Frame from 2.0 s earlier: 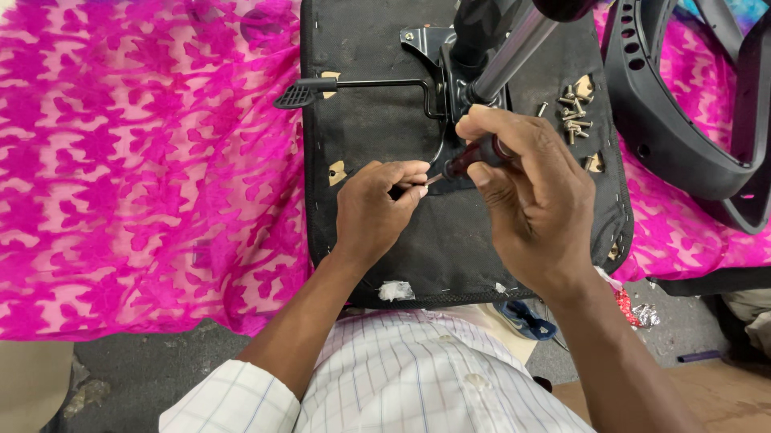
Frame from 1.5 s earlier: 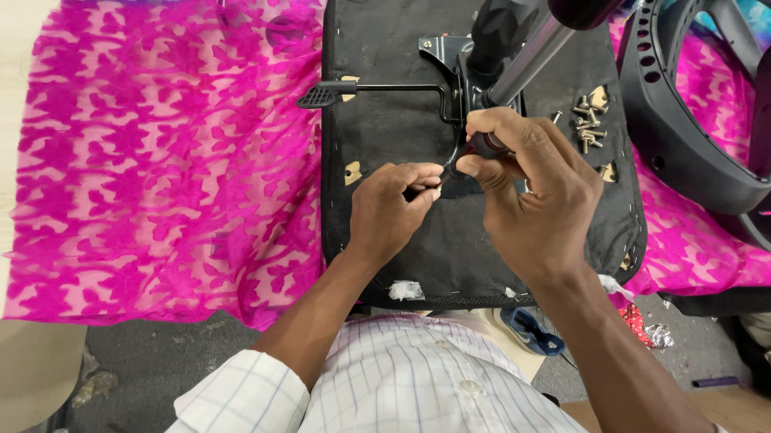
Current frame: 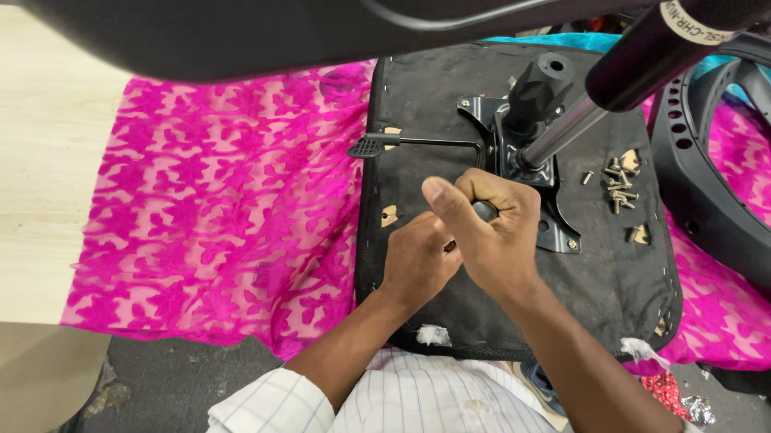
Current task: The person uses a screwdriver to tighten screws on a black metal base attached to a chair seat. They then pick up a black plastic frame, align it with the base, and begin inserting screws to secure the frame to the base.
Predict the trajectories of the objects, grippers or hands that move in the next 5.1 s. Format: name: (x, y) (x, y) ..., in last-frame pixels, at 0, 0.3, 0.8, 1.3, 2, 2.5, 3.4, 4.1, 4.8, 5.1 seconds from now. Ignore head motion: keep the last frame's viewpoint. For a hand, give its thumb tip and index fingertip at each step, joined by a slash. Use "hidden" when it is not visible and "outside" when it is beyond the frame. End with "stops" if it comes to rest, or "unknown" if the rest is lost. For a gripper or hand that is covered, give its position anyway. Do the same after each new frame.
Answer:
red and black screwdriver: (483, 212) (475, 206) (498, 192) (488, 204) (526, 115) hidden hidden (506, 42) (494, 37) (502, 38)
black plastic star-shaped chair base: (325, 26) (325, 26) (325, 26) (325, 26) (325, 26) (386, 26) outside hidden hidden hidden
left hand: (466, 245)/(458, 237) (473, 238)/(453, 231) (470, 241)/(461, 234) (473, 239)/(460, 238) (459, 195)/(448, 178) (567, 90)/(517, 98) (526, 4)/outside (475, 218)/(455, 231) stops
right hand: (434, 184)/(463, 225) (423, 229)/(479, 243) (462, 149)/(468, 207) (464, 220)/(474, 163) (492, 113)/(554, 61) (502, 74)/(523, 74) (484, 28)/(507, 12) (496, 24)/outside (493, 3)/outside (485, 14)/outside

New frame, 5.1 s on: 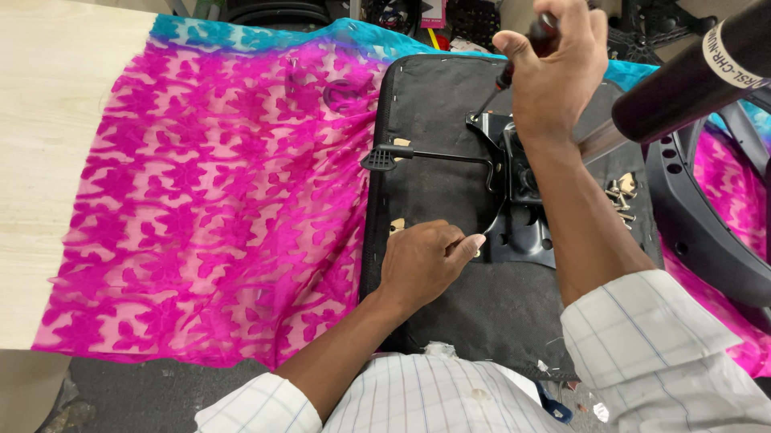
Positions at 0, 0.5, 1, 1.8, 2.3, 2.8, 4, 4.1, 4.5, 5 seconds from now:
red and black screwdriver: (516, 65) (512, 65) (517, 66) (503, 70) (503, 74) (504, 75) (506, 79) (510, 79) (506, 71) (511, 67)
right hand: (499, 40)/(540, 17) (519, 45)/(536, 14) (530, 25)/(550, 4) (506, 43)/(516, 31) (513, 27)/(541, 29) (504, 56)/(520, 48) (507, 33)/(547, 28) (516, 36)/(551, 33) (505, 60)/(526, 20) (513, 64)/(537, 24)

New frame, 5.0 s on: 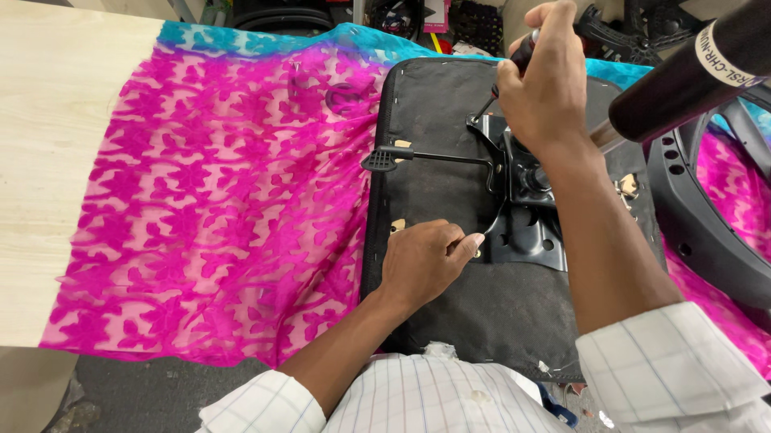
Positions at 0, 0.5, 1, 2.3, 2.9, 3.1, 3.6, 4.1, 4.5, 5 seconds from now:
red and black screwdriver: (511, 70) (510, 163) (547, 184) (700, 234) (725, 164) (712, 131) (698, 118) (700, 118) (713, 119) (711, 118)
black plastic star-shaped chair base: hidden hidden hidden (354, 14) (577, 133) (600, 174) (631, 240) (639, 253) (563, 232) (563, 232)
left hand: (480, 238)/(455, 254) (479, 240)/(456, 253) (548, 179)/(474, 78) (696, 94)/(590, 35) outside outside outside outside (648, 270)/(609, 245) (582, 263)/(564, 249)
right hand: (513, 67)/(535, 27) (498, 162)/(542, 147) (545, 186)/(566, 175) (735, 223)/outside (740, 152)/outside (727, 117)/outside (713, 101)/(758, 94) (717, 101)/(768, 94) (723, 99)/outside (716, 111)/(759, 77)

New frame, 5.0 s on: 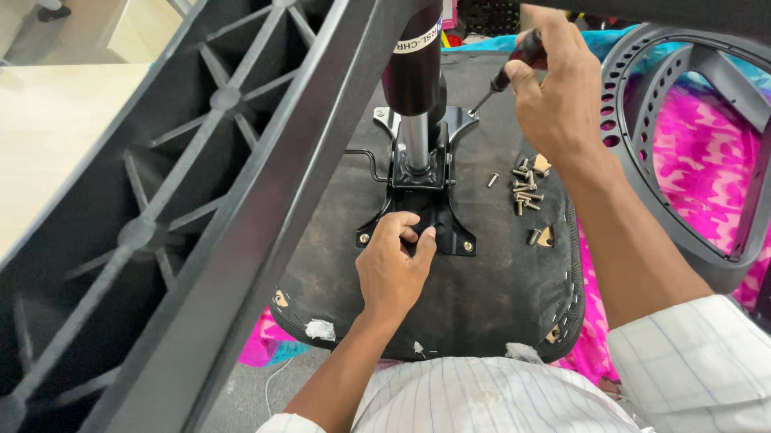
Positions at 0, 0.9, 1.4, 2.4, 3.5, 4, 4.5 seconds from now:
red and black screwdriver: (507, 75) (507, 87) (509, 87) (521, 78) (514, 89) (515, 93) (507, 92)
left hand: (432, 233)/(414, 221) (433, 232)/(418, 225) (434, 233)/(421, 226) (433, 232)/(422, 233) (433, 234)/(423, 240) stops
right hand: (515, 67)/(527, 26) (510, 58)/(534, 21) (505, 75)/(540, 21) (538, 60)/(558, 36) (531, 66)/(573, 21) (519, 69)/(549, 57) (501, 74)/(530, 40)

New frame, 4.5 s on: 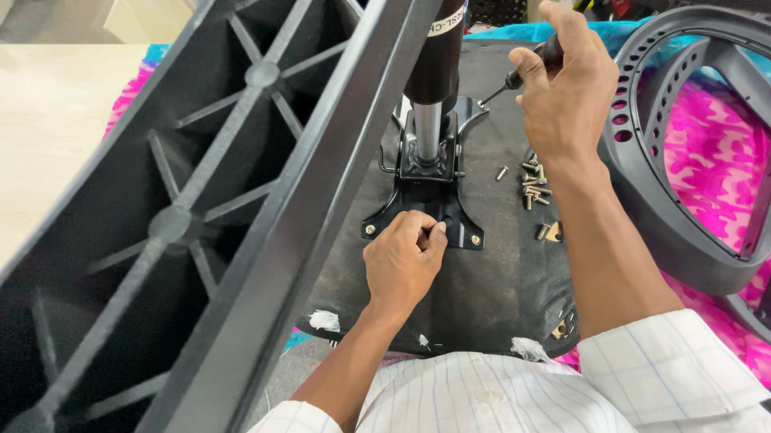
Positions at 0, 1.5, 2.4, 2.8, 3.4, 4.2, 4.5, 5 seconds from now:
red and black screwdriver: (519, 76) (510, 72) (531, 77) (532, 71) stops
right hand: (514, 57)/(545, 20) (510, 51)/(528, 61) (543, 45)/(566, 22) (551, 66)/(566, 5) (569, 40)/(576, 27) (571, 46)/(571, 36) (557, 45)/(560, 65) (564, 60)/(563, 62)

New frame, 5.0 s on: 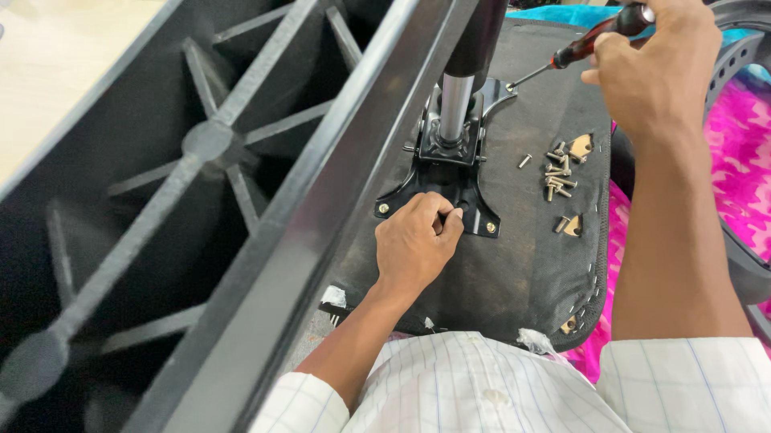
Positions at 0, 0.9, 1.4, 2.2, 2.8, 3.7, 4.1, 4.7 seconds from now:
red and black screwdriver: (578, 49) (559, 77) (566, 62) (562, 51) (565, 53) (551, 50) (554, 65) (560, 61)
right hand: (611, 36)/(610, 37) (574, 68)/(599, 25) (577, 24)/(595, 47) (574, 36)/(577, 26) (580, 49)/(608, 3) (547, 58)/(575, 24) (551, 27)/(578, 39) (574, 38)/(577, 29)

